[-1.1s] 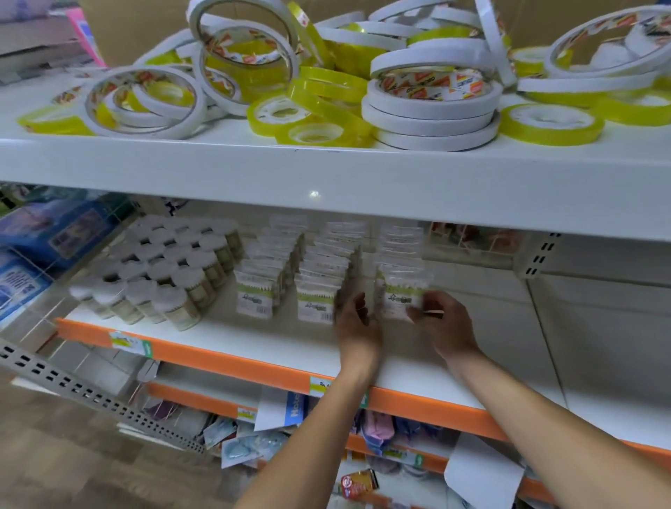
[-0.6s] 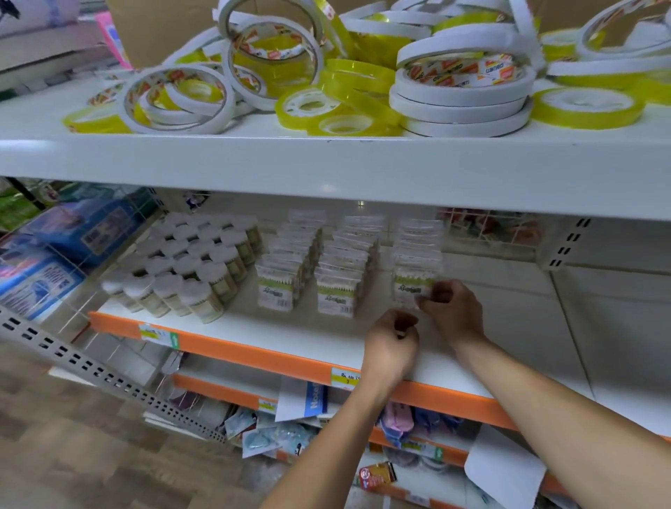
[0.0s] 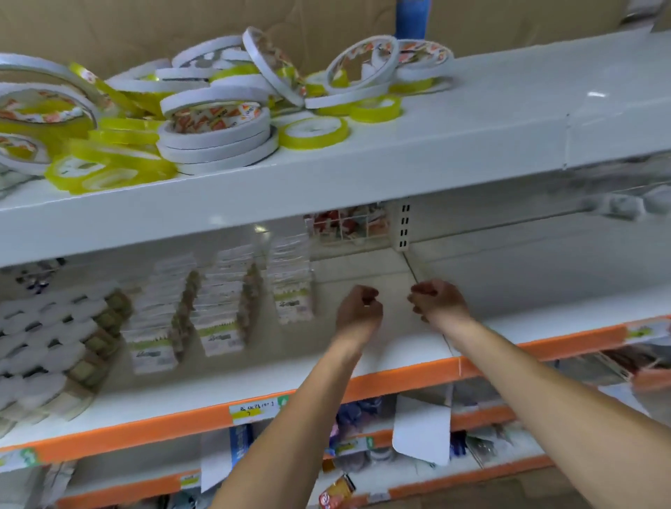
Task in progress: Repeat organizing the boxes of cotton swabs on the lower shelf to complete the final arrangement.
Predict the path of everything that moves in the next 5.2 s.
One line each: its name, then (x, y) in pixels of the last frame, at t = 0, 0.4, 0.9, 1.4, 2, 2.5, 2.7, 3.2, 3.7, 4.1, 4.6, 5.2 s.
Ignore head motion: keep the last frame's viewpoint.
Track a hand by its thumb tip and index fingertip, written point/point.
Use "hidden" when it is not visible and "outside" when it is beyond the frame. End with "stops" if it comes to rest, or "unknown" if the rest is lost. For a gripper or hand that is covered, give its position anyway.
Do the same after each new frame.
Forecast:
cotton swab pack with green and white label: (623, 207) (623, 207) (623, 207) (623, 207) (623, 207) (623, 207) (623, 207) (622, 203) (645, 207) (643, 219) (651, 242) (622, 278)
cotton swab pack with green and white label: (658, 198) (658, 198) (658, 198) (658, 198) (658, 198) (658, 198) (658, 198) (663, 197) outside outside outside (638, 263)
left hand: (371, 301)/(377, 290) (484, 282)/(484, 273) (643, 290)/(631, 283) outside outside (670, 218)/(653, 222) (661, 208)/(647, 212) (641, 202)/(641, 213) (662, 210)/(649, 208) (659, 226)/(651, 223) outside (658, 287)/(643, 285)
right hand: (409, 296)/(410, 292) (547, 297)/(541, 304) outside outside outside outside outside outside outside outside outside outside

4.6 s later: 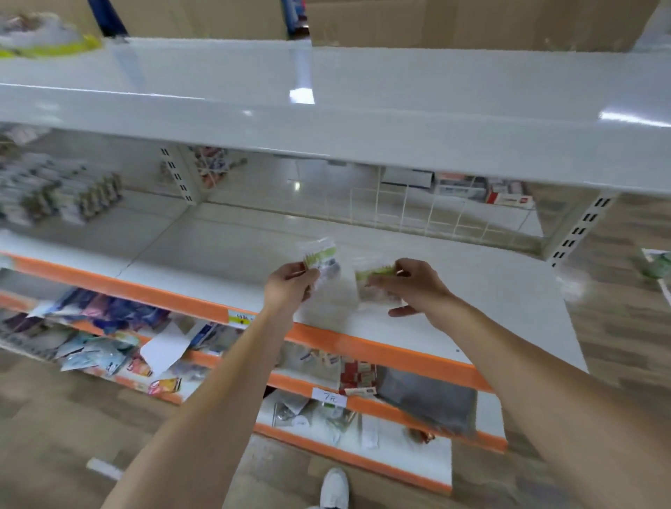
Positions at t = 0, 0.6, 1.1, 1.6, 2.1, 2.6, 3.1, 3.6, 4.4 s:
cotton swab pack with green and white label: (321, 260) (229, 267) (131, 269) (49, 284) (24, 243) (62, 220) (84, 216) (76, 214) hidden
cotton swab pack with green and white label: (375, 281) (277, 268) (184, 263) (111, 262) (73, 227) (80, 208) (94, 216) (71, 222) (70, 218)
left hand: (317, 274)/(312, 269) (217, 277)/(216, 273) (111, 284)/(112, 278) (22, 298)/(26, 291) outside/(1, 250) (29, 224)/(34, 217) (50, 214)/(56, 208) (39, 208)/(48, 205) (1, 228)/(16, 219)
right hand: (368, 278)/(384, 283) (270, 266)/(275, 263) (171, 260)/(180, 257) (97, 264)/(102, 257) (61, 227)/(59, 222) (66, 207)/(62, 200) (73, 211)/(84, 208) (50, 224)/(61, 220) (51, 217)/(63, 211)

